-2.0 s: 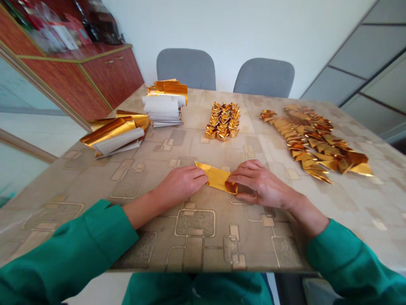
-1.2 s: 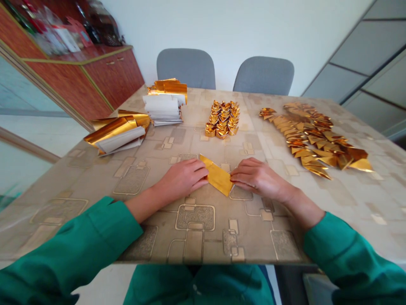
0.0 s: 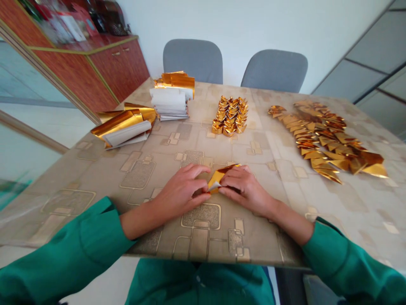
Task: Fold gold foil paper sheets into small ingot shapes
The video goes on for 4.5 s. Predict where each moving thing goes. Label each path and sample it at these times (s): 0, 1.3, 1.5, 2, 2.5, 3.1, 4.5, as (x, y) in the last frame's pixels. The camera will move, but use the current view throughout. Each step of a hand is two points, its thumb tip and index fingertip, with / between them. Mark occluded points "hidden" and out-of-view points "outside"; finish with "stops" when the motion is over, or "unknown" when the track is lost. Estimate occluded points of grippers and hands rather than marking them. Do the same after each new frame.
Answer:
folded gold foil paper sheet: (218, 178) (217, 176) (217, 177) (217, 176) (225, 177) (226, 176) (222, 175)
left hand: (210, 195)/(204, 196) (205, 199)/(212, 193) (204, 206)/(210, 192) (208, 208)/(214, 195) (208, 211)/(213, 195) (212, 209)/(214, 197) (209, 177)/(212, 175)
right hand: (219, 190)/(220, 193) (217, 185)/(222, 187) (217, 184)/(222, 187) (217, 185)/(221, 183) (230, 199)/(224, 192) (226, 205)/(223, 193) (235, 174)/(235, 178)

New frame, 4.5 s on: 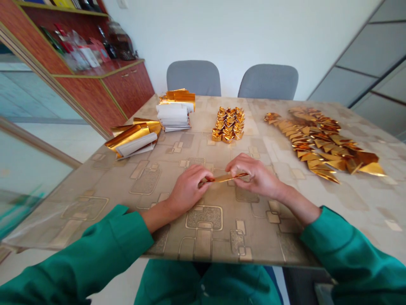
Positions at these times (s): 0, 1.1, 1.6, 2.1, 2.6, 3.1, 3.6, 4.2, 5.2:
left hand: (210, 181)/(213, 179) (214, 201)/(218, 196) (215, 202)/(222, 190) (216, 206)/(221, 189) (217, 205)/(224, 191) (216, 206)/(223, 191) (214, 209)/(223, 191) (211, 218)/(223, 192) (206, 213)/(216, 193)
right hand: (234, 177)/(234, 180) (227, 183)/(229, 185) (226, 182)/(229, 182) (227, 180)/(232, 182) (227, 181)/(229, 183) (229, 177)/(229, 175) (226, 185)/(230, 176) (233, 184)/(230, 175) (237, 182)/(232, 178)

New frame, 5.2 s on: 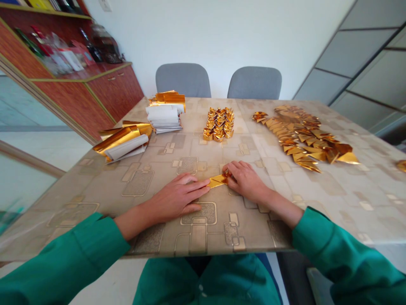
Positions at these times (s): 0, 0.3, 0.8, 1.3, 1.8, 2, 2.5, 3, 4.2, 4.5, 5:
folded gold foil paper sheet: (217, 181) (214, 182) (216, 182) (215, 178) (210, 174) (211, 177) (217, 180) (217, 167) (215, 171) (216, 170) (212, 174)
left hand: (200, 209)/(209, 190) (199, 204)/(205, 194) (210, 185)/(207, 182) (211, 181)/(211, 182) (212, 181)/(210, 170) (211, 180)/(210, 179) (213, 181)/(212, 186) (212, 172)/(210, 177) (208, 171)/(211, 167) (210, 169)/(212, 163) (210, 169)/(209, 162)
right hand: (229, 178)/(224, 175) (227, 177)/(224, 175) (225, 177)/(225, 177) (222, 176)/(223, 178) (223, 176)/(224, 180) (224, 177)/(224, 179) (221, 171)/(222, 174) (225, 168)/(221, 169) (223, 175)/(221, 175) (222, 179)/(217, 179) (221, 181)/(213, 179)

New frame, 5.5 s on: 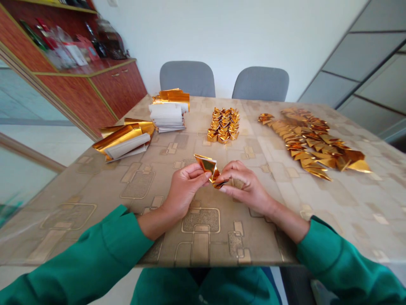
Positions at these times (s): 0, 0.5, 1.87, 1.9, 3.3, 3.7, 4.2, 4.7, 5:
left hand: (217, 174)/(214, 170) (218, 177)/(218, 169) (220, 180)/(219, 176) (221, 180)/(219, 177) (215, 174)/(212, 167) (214, 173)/(211, 167) (215, 173)/(211, 167) (216, 178)/(208, 170) (216, 176)/(207, 169)
right hand: (220, 188)/(217, 185) (220, 180)/(227, 184) (216, 183)/(225, 185) (216, 183)/(225, 186) (221, 175)/(226, 186) (215, 188)/(218, 189) (219, 180)/(226, 186) (225, 171)/(228, 186) (225, 170)/(228, 186)

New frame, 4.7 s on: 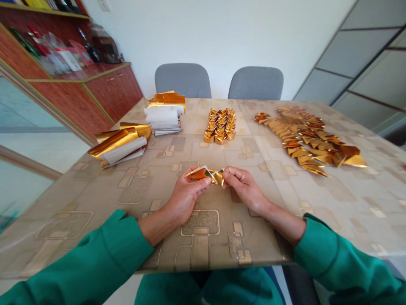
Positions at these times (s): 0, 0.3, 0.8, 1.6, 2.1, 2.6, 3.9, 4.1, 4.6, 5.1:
folded gold foil paper sheet: (210, 175) (209, 173) (209, 171) (212, 171) (216, 172) (215, 174) (216, 179) (216, 179) (216, 176) (218, 180)
left hand: (213, 180)/(206, 171) (213, 177)/(205, 171) (211, 176)/(194, 178) (207, 170)/(197, 174) (212, 180)/(217, 180) (210, 182)/(214, 185) (212, 179)/(206, 174) (215, 182)/(208, 179) (216, 182)/(207, 181) (222, 187)/(214, 187)
right hand: (222, 172)/(226, 186) (222, 171)/(226, 187) (215, 180)/(219, 187) (216, 180)/(225, 188) (217, 183)/(227, 190) (224, 175)/(231, 187) (224, 185)/(217, 182) (225, 189)/(220, 187) (219, 183)/(224, 185) (218, 188)/(226, 189)

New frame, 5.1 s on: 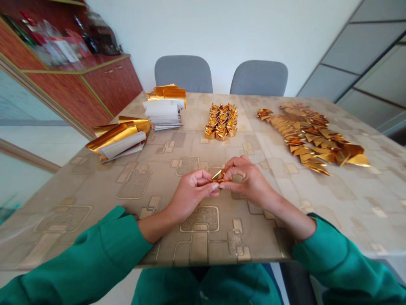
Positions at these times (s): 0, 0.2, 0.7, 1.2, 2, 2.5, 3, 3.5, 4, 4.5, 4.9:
left hand: (223, 184)/(214, 183) (220, 180)/(211, 181) (223, 183)/(215, 183) (219, 180)/(213, 181) (221, 183)/(215, 179) (219, 179)/(213, 178) (219, 179)/(211, 178) (217, 178)/(208, 177) (216, 177)/(210, 175) stops
right hand: (218, 184)/(226, 186) (220, 181)/(225, 184) (219, 184)/(224, 186) (221, 180)/(226, 181) (223, 178)/(226, 182) (219, 180)/(222, 180) (217, 180)/(221, 181) (222, 181)/(222, 179) (220, 177)/(221, 175) (218, 182)/(223, 186) (217, 182)/(222, 183)

